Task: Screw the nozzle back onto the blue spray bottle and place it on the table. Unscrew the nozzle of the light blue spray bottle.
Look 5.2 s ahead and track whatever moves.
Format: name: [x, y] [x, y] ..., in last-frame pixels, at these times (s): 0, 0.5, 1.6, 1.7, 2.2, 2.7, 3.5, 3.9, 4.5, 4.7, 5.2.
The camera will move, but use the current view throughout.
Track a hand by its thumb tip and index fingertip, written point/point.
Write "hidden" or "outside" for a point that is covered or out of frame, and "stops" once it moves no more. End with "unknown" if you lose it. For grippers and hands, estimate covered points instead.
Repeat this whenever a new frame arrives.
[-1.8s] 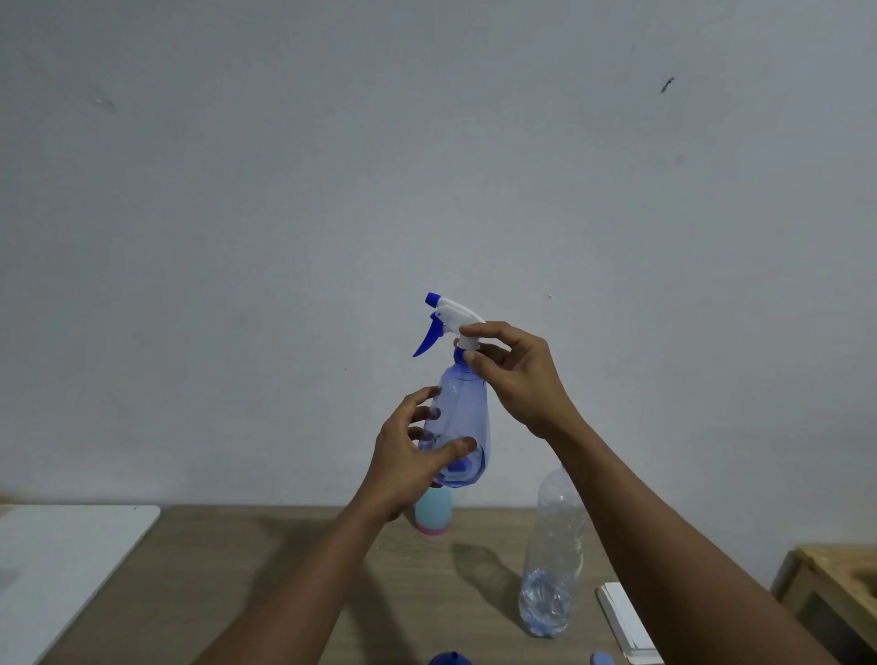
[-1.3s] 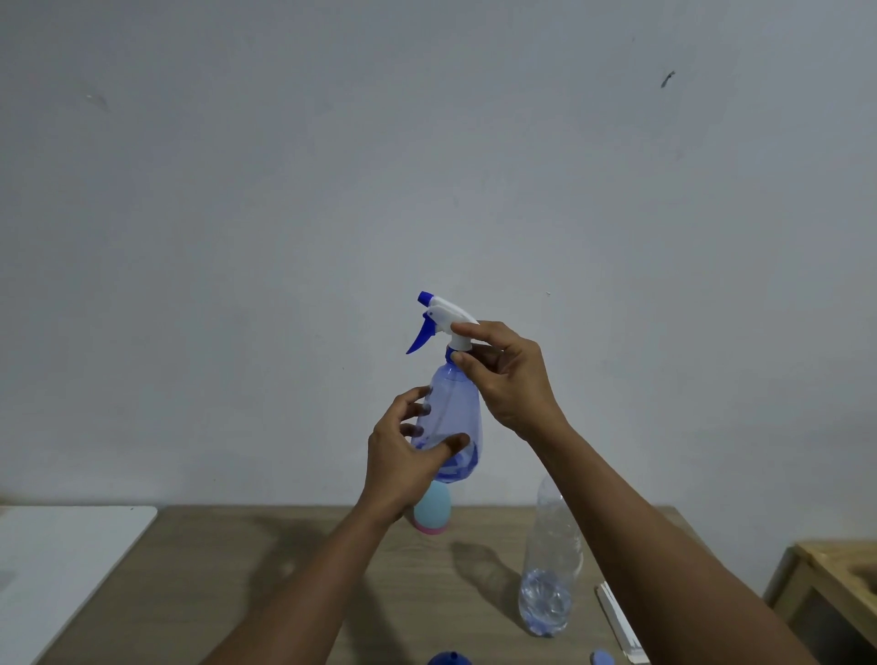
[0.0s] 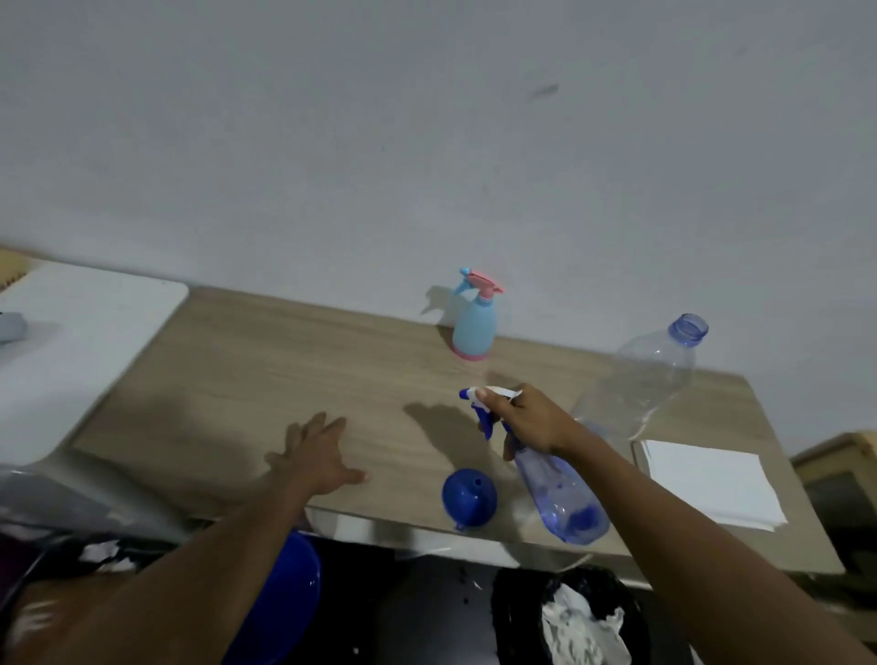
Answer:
translucent blue spray bottle with white nozzle: [554, 487] [558, 489] [404, 317] [404, 317] [407, 324] stops
light blue spray bottle with pink base: [474, 329] [474, 329] [474, 329] [474, 329] [474, 329] [473, 333] [521, 300] [580, 264] [588, 263] [581, 266] [591, 260]
pink and light blue spray nozzle: [480, 282] [480, 282] [480, 282] [480, 282] [480, 282] [480, 284] [562, 153] [690, 17] outside outside outside
left hand: [377, 472]/[339, 412] [375, 481]/[342, 417] [367, 481]/[360, 391] [367, 481]/[360, 391] [401, 418]/[379, 376] [477, 348]/[466, 306] [551, 314]/[527, 252] [630, 345]/[587, 210] [626, 339]/[601, 200] [620, 343]/[599, 207] [635, 349]/[594, 197]
right hand: [474, 386]/[492, 428] [485, 383]/[489, 406] [402, 274]/[408, 264] [398, 277]/[407, 257] [513, 288]/[532, 276] [490, 293]/[493, 290] [577, 209]/[564, 167] [650, 116]/[685, 40] [691, 108]/[729, 27] [701, 115]/[729, 17] [704, 94]/[759, 0]

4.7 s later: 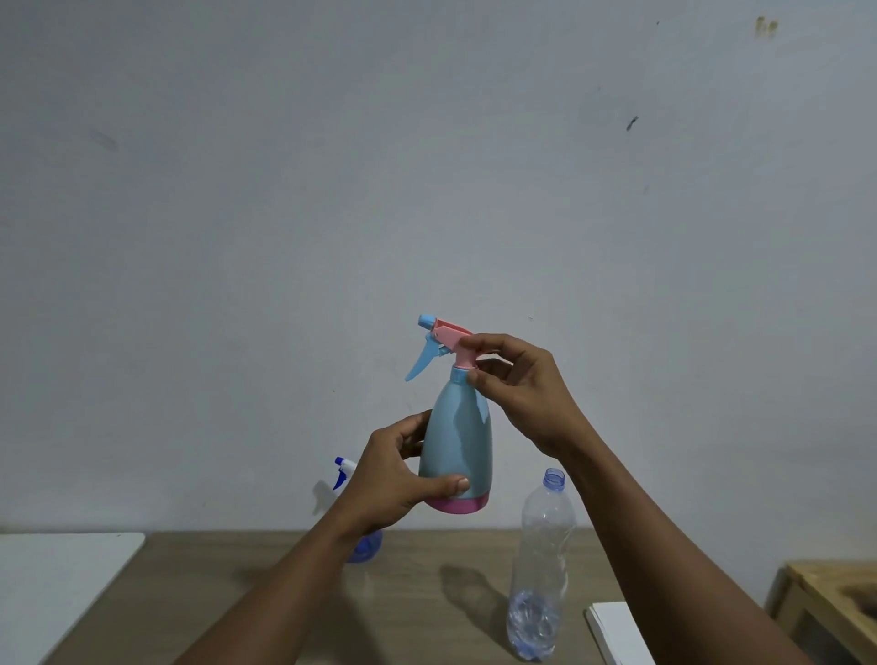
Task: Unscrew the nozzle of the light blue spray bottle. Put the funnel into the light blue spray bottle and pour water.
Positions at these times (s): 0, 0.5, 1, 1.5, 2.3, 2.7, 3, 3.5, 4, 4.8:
light blue spray bottle with pink base: [458, 441] [461, 437] [458, 436] [455, 437] [419, 462] [381, 552] [383, 600] [384, 622] stops
pink and light blue spray nozzle: [448, 337] [449, 332] [445, 332] [441, 333] [483, 297] [447, 461] [443, 578] [446, 595] [455, 595] [455, 595]
blue plastic funnel: outside outside outside outside outside outside outside outside outside [428, 616]
left hand: [469, 475]/[446, 409] [472, 475]/[444, 405] [470, 470]/[442, 403] [466, 470]/[441, 404] [432, 500]/[407, 440] [395, 589]/[370, 530] [398, 643]/[373, 583] [397, 662]/[371, 602] [398, 661]/[372, 602] outside/[370, 611]
right hand: [463, 371]/[459, 342] [458, 366]/[461, 341] [458, 367]/[459, 333] [459, 363]/[456, 331] [484, 330]/[497, 303] [460, 473]/[456, 460] [454, 581]/[453, 573] [461, 596]/[460, 585] outside/[445, 649] [411, 621]/[435, 590]

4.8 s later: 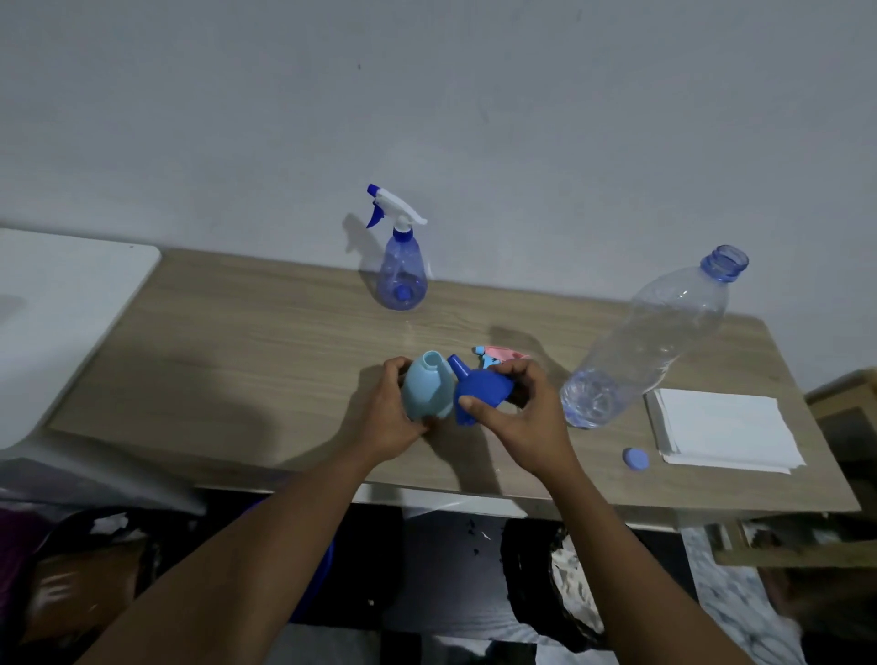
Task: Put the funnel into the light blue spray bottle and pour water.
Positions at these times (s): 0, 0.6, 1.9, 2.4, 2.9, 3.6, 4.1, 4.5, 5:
light blue spray bottle with pink base: [428, 387] [427, 394] [430, 394] [459, 398] [469, 402] [468, 406] [460, 407] stops
blue plastic funnel: [480, 389] [459, 347] [449, 345] [449, 345] [449, 345] [467, 345] stops
clear mineral water bottle: [654, 336] [654, 336] [654, 336] [654, 336] [649, 343] [630, 354] [645, 410] stops
left hand: [434, 425]/[412, 370] [423, 420]/[415, 375] [419, 420]/[411, 376] [447, 421]/[441, 373] [476, 409]/[432, 326] [494, 387]/[460, 320] stops
right hand: [463, 403]/[494, 372] [418, 360]/[450, 319] [588, 385]/[588, 382] [650, 336]/[707, 299] [629, 342]/[725, 280] [591, 347]/[638, 228] [586, 403]/[549, 306] [596, 409]/[544, 322] [603, 413]/[538, 331]

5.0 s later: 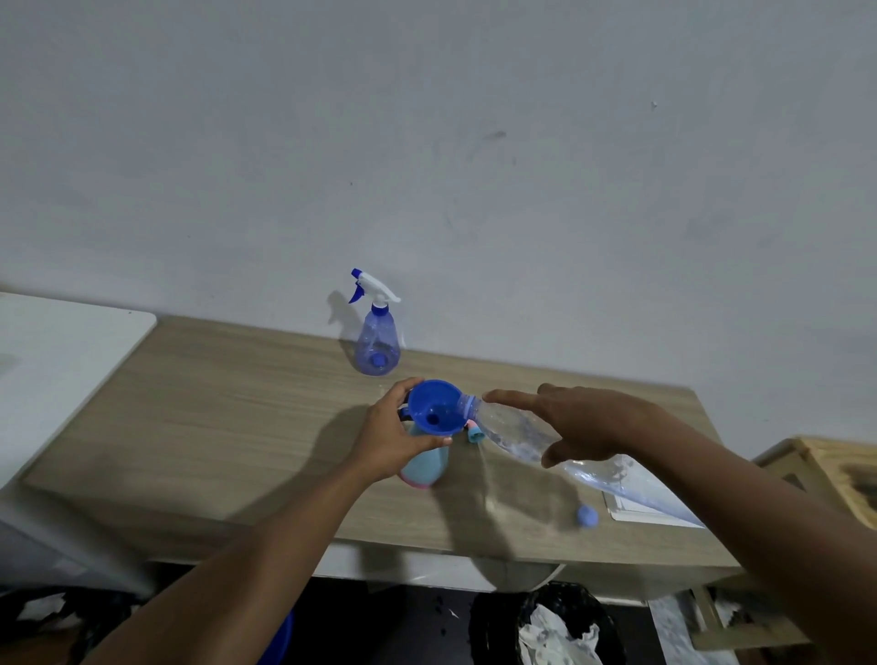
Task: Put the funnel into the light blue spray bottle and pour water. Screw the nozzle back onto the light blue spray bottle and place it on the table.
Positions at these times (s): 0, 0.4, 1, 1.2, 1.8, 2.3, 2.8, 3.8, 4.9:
light blue spray bottle with pink base: [423, 459] [424, 461] [424, 460] [426, 461] [429, 459] [425, 453] [423, 454] [395, 444] [395, 444]
blue plastic funnel: [436, 407] [436, 409] [432, 409] [432, 407] [435, 407] [433, 406] [435, 406] [457, 471] [445, 497]
clear mineral water bottle: [578, 454] [578, 454] [584, 426] [591, 415] [581, 416] stops
left hand: [450, 441]/[427, 383] [450, 442]/[427, 385] [448, 444]/[424, 385] [447, 443]/[422, 386] [451, 442]/[425, 383] [427, 459]/[417, 409] [418, 456]/[418, 423] [389, 457]/[390, 415] [390, 467]/[388, 417]
right hand: [542, 460]/[487, 389] [540, 461]/[489, 390] [550, 420]/[574, 336] [572, 410]/[634, 336] [574, 409]/[664, 357] [520, 399]/[533, 362] [435, 441]/[440, 368] [438, 499]/[460, 458] [469, 424]/[466, 413]

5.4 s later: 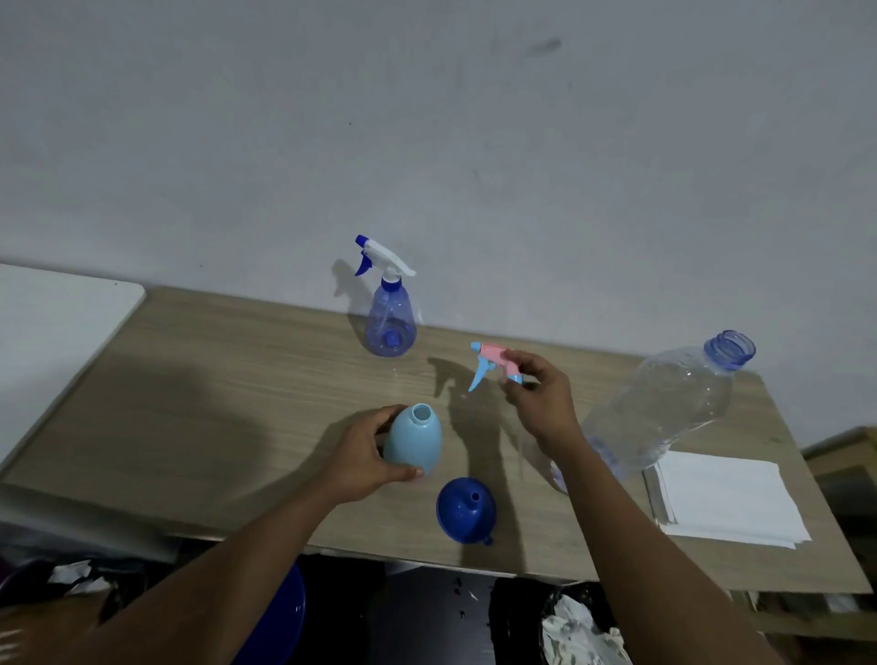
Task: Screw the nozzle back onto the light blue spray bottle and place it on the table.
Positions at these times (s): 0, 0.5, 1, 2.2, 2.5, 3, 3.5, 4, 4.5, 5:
light blue spray bottle with pink base: [412, 440] [441, 371] [525, 331] [552, 266] [552, 258] [569, 267] [581, 278] [576, 275] [566, 279] [569, 271]
pink and light blue spray nozzle: [496, 358] [615, 50] outside outside outside outside outside outside outside outside
left hand: [421, 475]/[410, 411] [457, 414]/[434, 341] [554, 388]/[508, 273] [585, 304]/[518, 181] [590, 293]/[506, 170] [601, 304]/[528, 180] [606, 309]/[541, 193] stops
right hand: [504, 380]/[503, 360] [612, 141]/[639, 67] [702, 18]/outside [644, 90]/outside [668, 77]/outside [665, 93]/outside [638, 113]/outside [633, 102]/outside [631, 119]/[635, 9] [634, 115]/outside

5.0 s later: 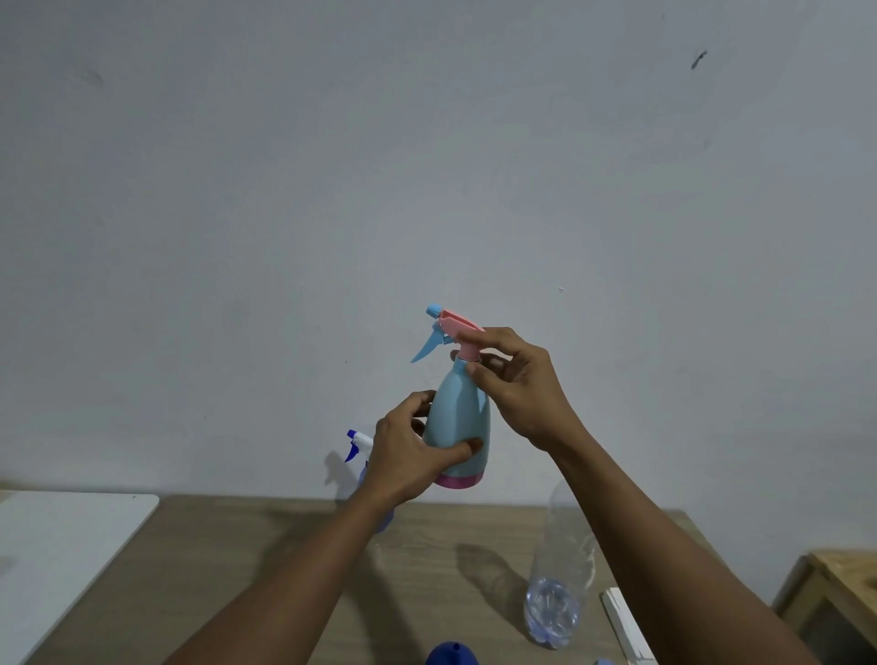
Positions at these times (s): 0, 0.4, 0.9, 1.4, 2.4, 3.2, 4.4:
light blue spray bottle with pink base: [459, 425] [466, 429] [463, 434] [466, 439] [468, 452] [549, 646] [412, 495]
pink and light blue spray nozzle: [456, 328] [460, 329] [458, 332] [465, 334] [470, 346] [492, 547] [411, 452]
left hand: [478, 439]/[444, 393] [476, 447]/[448, 398] [474, 454]/[453, 400] [474, 460]/[459, 405] [466, 476]/[455, 420] [356, 660]/[312, 609] outside/[329, 589]
right hand: [467, 366]/[456, 334] [458, 366]/[458, 333] [466, 367]/[458, 330] [471, 368]/[466, 332] [474, 378]/[494, 340] [474, 531]/[480, 570] [421, 463]/[419, 465]

